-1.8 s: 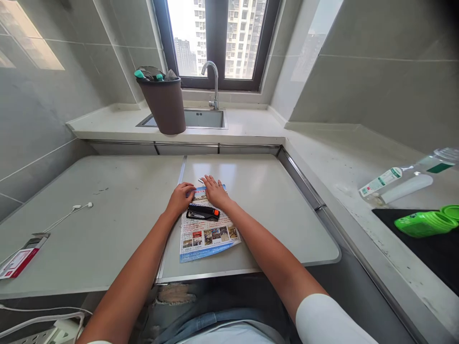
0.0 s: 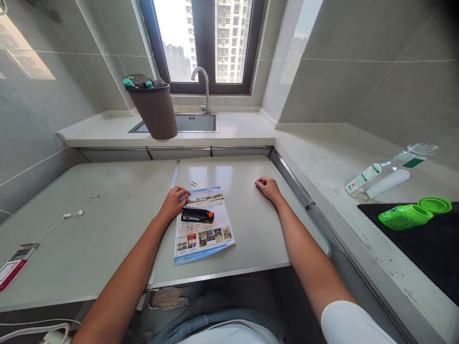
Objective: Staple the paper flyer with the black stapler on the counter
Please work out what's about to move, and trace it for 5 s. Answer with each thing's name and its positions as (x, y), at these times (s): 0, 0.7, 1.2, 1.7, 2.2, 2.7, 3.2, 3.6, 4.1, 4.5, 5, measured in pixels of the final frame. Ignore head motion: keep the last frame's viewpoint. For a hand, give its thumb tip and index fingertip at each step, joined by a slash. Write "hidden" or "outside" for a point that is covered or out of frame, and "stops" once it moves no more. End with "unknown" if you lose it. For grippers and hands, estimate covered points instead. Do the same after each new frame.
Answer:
colorful paper flyer: (203, 225) (203, 225) (203, 225) (203, 225) (203, 225) (224, 221) stops
black stapler with orange button: (197, 215) (197, 215) (197, 215) (197, 215) (200, 216) (219, 209) (223, 207) (225, 203) stops
left hand: (187, 196)/(190, 196) (187, 196)/(190, 196) (188, 196)/(191, 196) (192, 200)/(193, 196) (192, 199)/(196, 196) (198, 207)/(204, 210) (208, 215)/(211, 208) (207, 214)/(211, 207) (207, 210)/(210, 206) stops
right hand: (257, 183)/(255, 185) (257, 183)/(255, 185) (257, 183)/(255, 185) (238, 187)/(236, 188) (208, 224)/(206, 217) (228, 217)/(223, 211) (225, 211)/(225, 207) (226, 208)/(228, 205) (230, 199)/(228, 200) (237, 203)/(232, 200) (234, 202)/(236, 199)

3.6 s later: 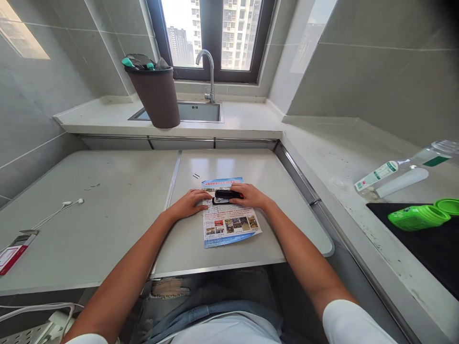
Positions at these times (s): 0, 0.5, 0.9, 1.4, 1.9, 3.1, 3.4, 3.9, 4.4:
black stapler with orange button: (227, 197) (227, 197) (228, 196) (228, 197) (226, 195) (231, 186) (227, 191) (230, 191) (230, 195)
left hand: (209, 207)/(214, 200) (209, 203)/(213, 199) (212, 203)/(213, 198) (212, 203)/(212, 197) (210, 199)/(211, 196) (204, 189)/(204, 187) (211, 199)/(213, 193) (213, 208)/(210, 199) (194, 186)/(196, 176)
right hand: (229, 201)/(231, 198) (234, 193)/(231, 194) (240, 196)/(236, 193) (238, 196)/(240, 193) (226, 201)/(225, 196) (229, 193)/(230, 187) (225, 198)/(226, 190) (213, 210)/(205, 208) (267, 171)/(262, 170)

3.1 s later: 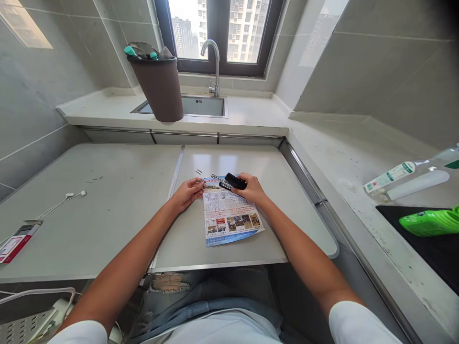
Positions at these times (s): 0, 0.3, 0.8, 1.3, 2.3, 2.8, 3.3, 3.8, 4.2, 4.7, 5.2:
black stapler with orange button: (234, 183) (229, 188) (233, 188) (232, 192) (232, 192) (232, 192) (232, 192) (232, 192) (232, 192) (230, 192) (228, 190)
small strip of staples: (199, 172) (199, 172) (199, 172) (199, 172) (199, 172) (199, 171) (204, 171) (202, 174) (201, 176) (199, 179) (210, 183)
left hand: (206, 185)/(206, 184) (213, 195)/(215, 190) (215, 205)/(212, 195) (196, 181)/(198, 172) (202, 187)/(208, 181) (201, 184)/(203, 175) (201, 184)/(204, 175) (203, 184)/(205, 175) (200, 184)/(204, 181) (197, 182)/(201, 182) (208, 185)/(210, 187)
right hand: (232, 190)/(233, 184) (228, 195)/(229, 187) (215, 207)/(207, 205) (271, 169)/(266, 167) (267, 175)/(263, 173) (258, 171)/(253, 169) (236, 188)/(230, 186) (236, 187)/(230, 186) (236, 188)/(230, 186) (234, 187)/(229, 187) (228, 197)/(223, 184)

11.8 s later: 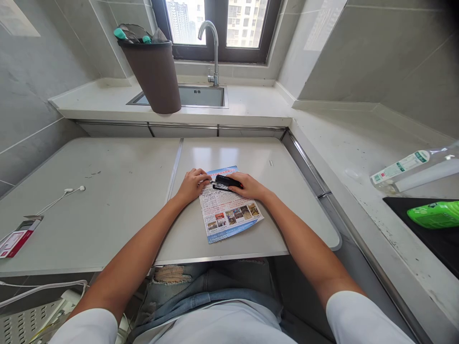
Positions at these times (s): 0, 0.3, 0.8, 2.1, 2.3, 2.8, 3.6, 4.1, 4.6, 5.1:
colorful paper flyer: (229, 204) (229, 204) (229, 204) (229, 204) (229, 204) (223, 201) (210, 208) stops
black stapler with orange button: (227, 183) (228, 183) (228, 183) (228, 184) (247, 167) (252, 172) (241, 187) (240, 186) (237, 187) (234, 188)
left hand: (209, 181)/(213, 181) (209, 181)/(213, 181) (211, 183)/(214, 183) (214, 185)/(212, 176) (211, 184)/(212, 175) (197, 177)/(206, 175) (223, 200)/(233, 191) (220, 198)/(231, 193) (221, 201)/(235, 198) (220, 203)/(233, 199)
right hand: (228, 188)/(222, 180) (229, 188)/(222, 180) (229, 187)/(223, 178) (225, 189)/(225, 178) (242, 170)/(245, 162) (251, 175)/(249, 169) (238, 194)/(234, 189) (238, 191)/(233, 186) (234, 192)/(230, 188) (225, 190)/(231, 189)

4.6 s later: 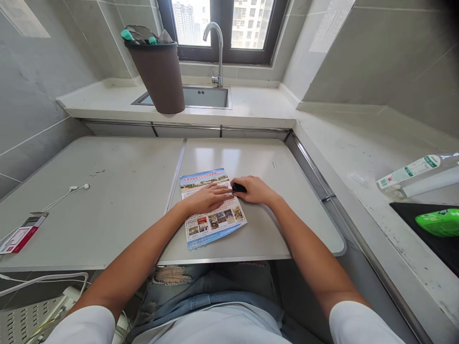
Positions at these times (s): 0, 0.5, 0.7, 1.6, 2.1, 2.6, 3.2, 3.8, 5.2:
colorful paper flyer: (212, 208) (211, 208) (212, 208) (212, 207) (210, 207) (212, 207) (219, 209) (257, 214) (264, 206)
black stapler with orange button: (240, 188) (236, 189) (236, 189) (249, 188) (244, 187) (247, 164) (225, 187) (263, 193) (275, 190)
left hand: (223, 202)/(237, 199) (222, 204)/(235, 200) (223, 203)/(236, 202) (222, 204)/(229, 205) (222, 202)/(234, 196) (224, 202)/(232, 200) (208, 179)/(210, 183) (207, 184)/(211, 180) (206, 184)/(210, 180)
right hand: (236, 193)/(232, 189) (227, 191)/(233, 190) (226, 191)/(232, 190) (227, 188)/(230, 189) (244, 193)/(242, 185) (248, 172)/(253, 169) (228, 195)/(228, 191) (264, 200)/(258, 193) (272, 178)/(263, 174)

